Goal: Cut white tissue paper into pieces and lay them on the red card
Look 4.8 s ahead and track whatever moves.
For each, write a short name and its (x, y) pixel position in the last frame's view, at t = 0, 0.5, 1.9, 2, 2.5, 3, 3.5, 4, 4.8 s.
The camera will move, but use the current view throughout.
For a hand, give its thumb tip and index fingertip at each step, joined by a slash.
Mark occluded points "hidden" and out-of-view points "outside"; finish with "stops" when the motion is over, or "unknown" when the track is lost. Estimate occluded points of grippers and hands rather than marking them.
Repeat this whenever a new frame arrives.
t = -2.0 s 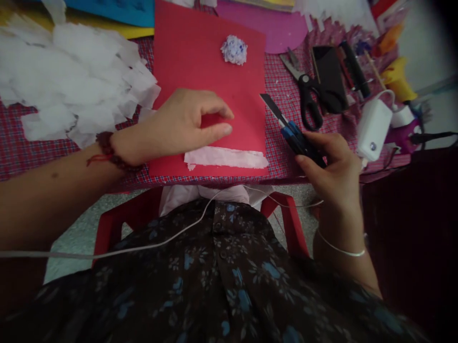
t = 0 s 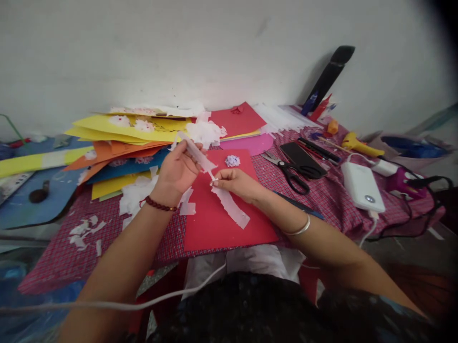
white tissue strip: (198, 155) (188, 160) (223, 187) (221, 187) (211, 182) (211, 182) (223, 172) (225, 165) (237, 174)
ragged white tissue strip: (230, 204) (238, 188) (236, 188) (238, 186) (243, 171) (242, 172) (253, 162) (241, 176) (238, 184)
left hand: (187, 140)/(188, 142) (193, 151)/(195, 154) (228, 181)/(223, 191) (226, 178)/(223, 187) unknown
right hand: (209, 185)/(215, 186) (221, 174)/(224, 175) (223, 179)/(235, 186) (223, 176)/(232, 183) (234, 161)/(240, 168) (238, 161)/(242, 158) (251, 152)/(253, 150) (239, 166)/(240, 166) (237, 163)/(237, 161)

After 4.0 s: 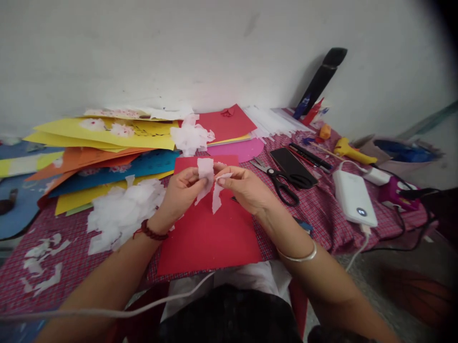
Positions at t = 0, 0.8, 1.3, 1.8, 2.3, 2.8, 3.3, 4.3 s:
white tissue strip: (205, 177) (216, 190) (215, 200) (218, 195) (214, 202) (217, 195) (213, 192) (191, 214)
ragged white tissue strip: (218, 193) (218, 199) (221, 199) (221, 188) (219, 195) (224, 199) (226, 200) (216, 213)
left hand: (211, 180)/(212, 175) (220, 188)/(223, 186) (226, 190)/(226, 188) (223, 194)/(229, 195) (200, 172)/(233, 199) (217, 214)/(237, 200) (221, 231)/(219, 226) (199, 223)/(195, 223)
right hand: (216, 181)/(219, 181) (214, 178)/(217, 175) (216, 177)/(217, 173) (221, 171)/(217, 170) (217, 175)/(217, 175) (222, 169)/(221, 169) (218, 168)/(220, 169) (188, 199)/(194, 194)

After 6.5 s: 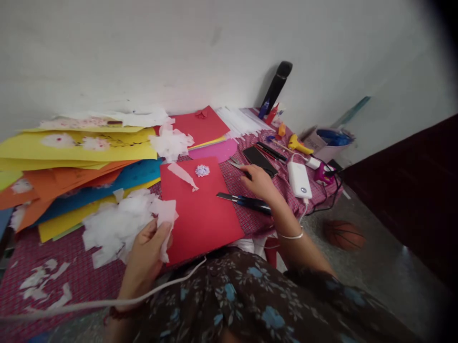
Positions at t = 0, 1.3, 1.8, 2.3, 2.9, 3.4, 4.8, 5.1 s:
black-handled scissors: (244, 169) (209, 238) (173, 248) (175, 242) (177, 230) (178, 242) (173, 236) (167, 240)
white tissue strip: (167, 221) (147, 242) (119, 261) (122, 255) (128, 248) (113, 252) (106, 236) (120, 233)
left hand: (174, 221)/(168, 229) (146, 238)/(147, 239) (126, 247)/(125, 246) (130, 240)/(129, 240) (126, 250)/(124, 250) (115, 246)/(110, 247) (113, 244)/(111, 221) (121, 241)/(126, 215)
right hand: (240, 177)/(236, 170) (215, 267)/(199, 236) (169, 277)/(164, 251) (170, 267)/(167, 244) (173, 252)/(172, 232) (179, 266)/(171, 244) (173, 256)/(169, 243) (167, 259)/(164, 248)

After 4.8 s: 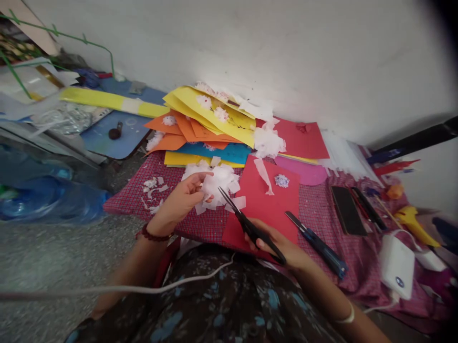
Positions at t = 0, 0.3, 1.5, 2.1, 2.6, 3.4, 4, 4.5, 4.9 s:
black-handled scissors: (244, 221) (240, 221) (275, 207) (263, 224) (289, 212) (296, 215) (296, 213) (293, 212) (292, 212)
left hand: (210, 196)/(214, 178) (216, 198)/(224, 180) (222, 212)/(223, 215) (234, 223)/(237, 227) (268, 195)/(269, 191) (225, 206)/(242, 199) (239, 209)/(237, 214) (221, 185)/(219, 191) (198, 166)/(199, 170)
right hand: (256, 242)/(239, 224) (252, 240)/(235, 225) (289, 224)/(266, 219) (286, 250)/(257, 239) (306, 238)/(277, 224) (308, 237)/(287, 226) (304, 232)/(286, 223) (302, 232)/(283, 225) (300, 230)/(281, 221)

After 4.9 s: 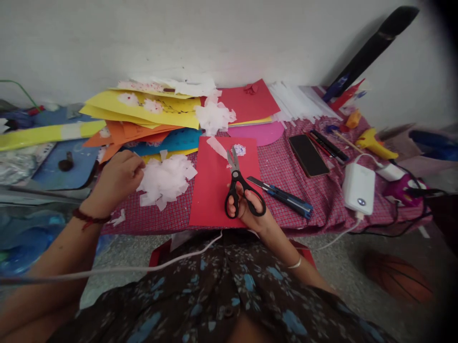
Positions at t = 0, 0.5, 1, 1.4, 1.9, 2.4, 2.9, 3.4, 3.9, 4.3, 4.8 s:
black-handled scissors: (237, 176) (238, 177) (245, 176) (227, 193) (200, 212) (190, 212) (194, 207) (193, 199) (188, 197) (187, 200) (190, 193)
ragged white tissue strip: (218, 148) (218, 148) (227, 155) (191, 163) (161, 195) (157, 201) (159, 196) (157, 200) (148, 191) (153, 190) (142, 177)
left hand: (139, 166)/(143, 170) (163, 170)/(162, 161) (225, 154)/(227, 156) (195, 158)/(189, 163) (160, 193)/(161, 197) (157, 197)/(155, 201) (162, 188)/(159, 191) (157, 187)/(162, 198) (148, 187)/(148, 192) (155, 186)/(152, 195) (144, 169)/(142, 169)
right hand: (245, 191)/(232, 188) (249, 194)/(235, 189) (253, 196)/(238, 191) (237, 215)/(221, 199) (198, 227)/(189, 207) (191, 228)/(184, 210) (193, 224)/(189, 206) (195, 216)/(193, 203) (193, 213)/(190, 205) (188, 217)/(187, 203) (192, 210)/(190, 198)

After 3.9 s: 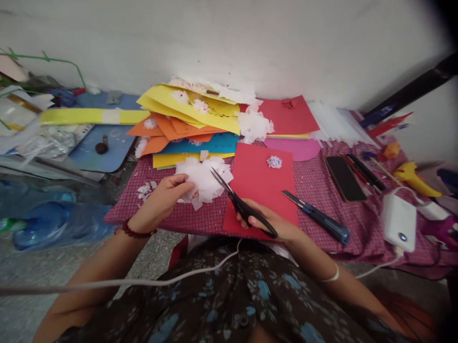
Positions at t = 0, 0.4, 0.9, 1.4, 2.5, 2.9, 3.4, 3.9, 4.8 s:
black-handled scissors: (237, 202) (234, 204) (237, 198) (254, 221) (247, 221) (240, 212) (233, 199) (231, 200) (219, 197)
ragged white tissue strip: (191, 188) (196, 190) (197, 175) (216, 191) (217, 201) (211, 196) (197, 190) (176, 180) (182, 180)
left hand: (197, 185)/(195, 190) (203, 185)/(199, 193) (198, 167)/(196, 167) (211, 186)/(207, 186) (214, 203)/(217, 206) (212, 196)/(214, 200) (202, 184)/(209, 194) (188, 181)/(187, 186) (197, 184)/(198, 187)
right hand: (249, 221)/(233, 210) (241, 223)/(228, 207) (246, 217)/(231, 203) (259, 243)/(241, 211) (254, 242)/(238, 217) (249, 231)/(233, 213) (238, 214)/(230, 204) (244, 215)/(228, 203) (234, 213)/(224, 211)

